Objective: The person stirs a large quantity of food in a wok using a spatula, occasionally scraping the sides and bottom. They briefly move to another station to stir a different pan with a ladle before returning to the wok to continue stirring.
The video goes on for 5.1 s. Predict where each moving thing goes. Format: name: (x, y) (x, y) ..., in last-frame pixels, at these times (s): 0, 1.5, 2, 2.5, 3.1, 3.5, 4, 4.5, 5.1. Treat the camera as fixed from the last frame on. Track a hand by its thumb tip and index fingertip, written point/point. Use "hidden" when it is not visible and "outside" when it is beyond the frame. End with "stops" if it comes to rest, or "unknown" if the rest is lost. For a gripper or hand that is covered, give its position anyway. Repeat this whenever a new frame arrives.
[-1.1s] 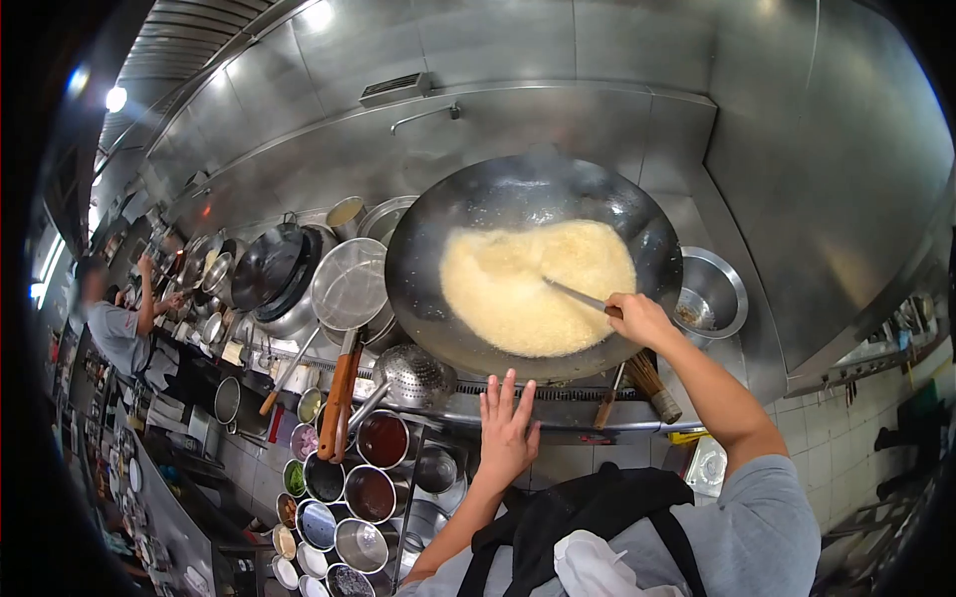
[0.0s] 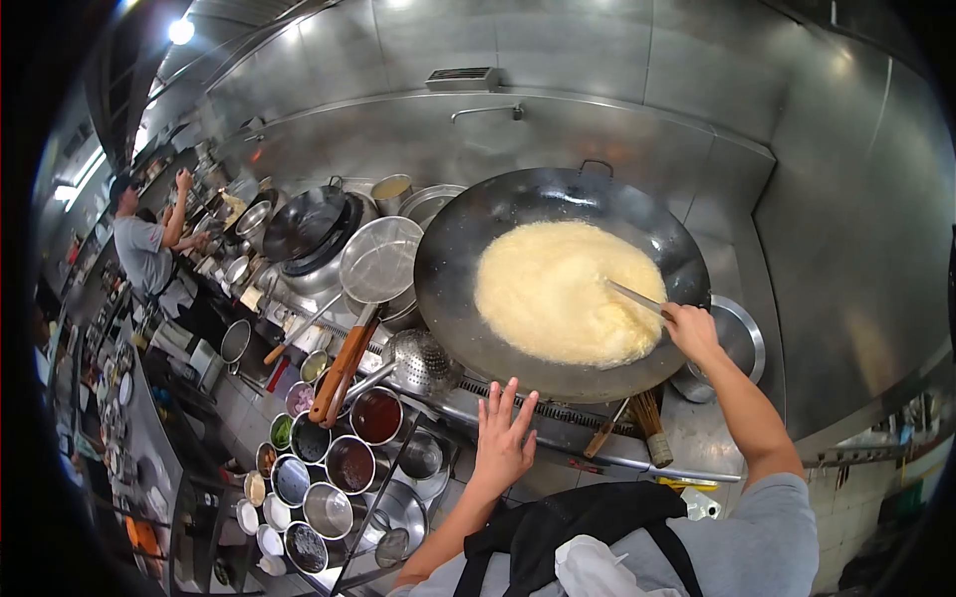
long-handled metal spatula: (636, 297) (668, 376) (665, 372) (665, 371) (661, 367) (659, 365) (654, 372) (627, 377) (565, 288)
right hand: (667, 319)/(664, 305) (718, 464)/(716, 455) (668, 471)/(658, 466) (670, 471)/(661, 464) (673, 471)/(668, 465) (679, 471)/(676, 462) (721, 458)/(725, 440) (707, 409)/(702, 387) (600, 316)/(600, 302)

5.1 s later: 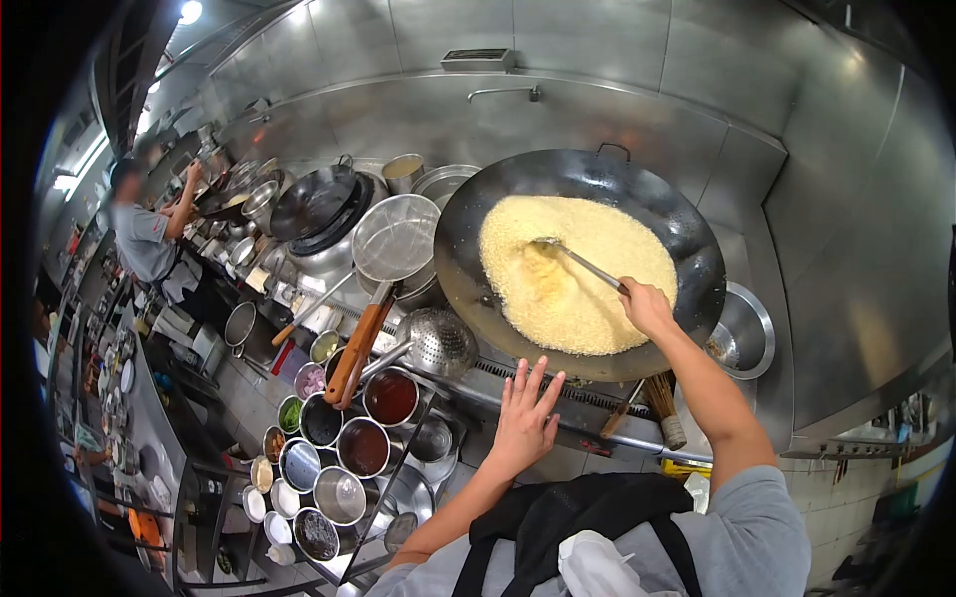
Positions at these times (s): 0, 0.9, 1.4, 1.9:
long-handled metal spatula: (589, 267) (626, 338) (713, 350) (697, 274)
right hand: (623, 295)/(623, 283) (677, 380)/(676, 359) (773, 381)/(769, 361) (744, 300)/(737, 283)

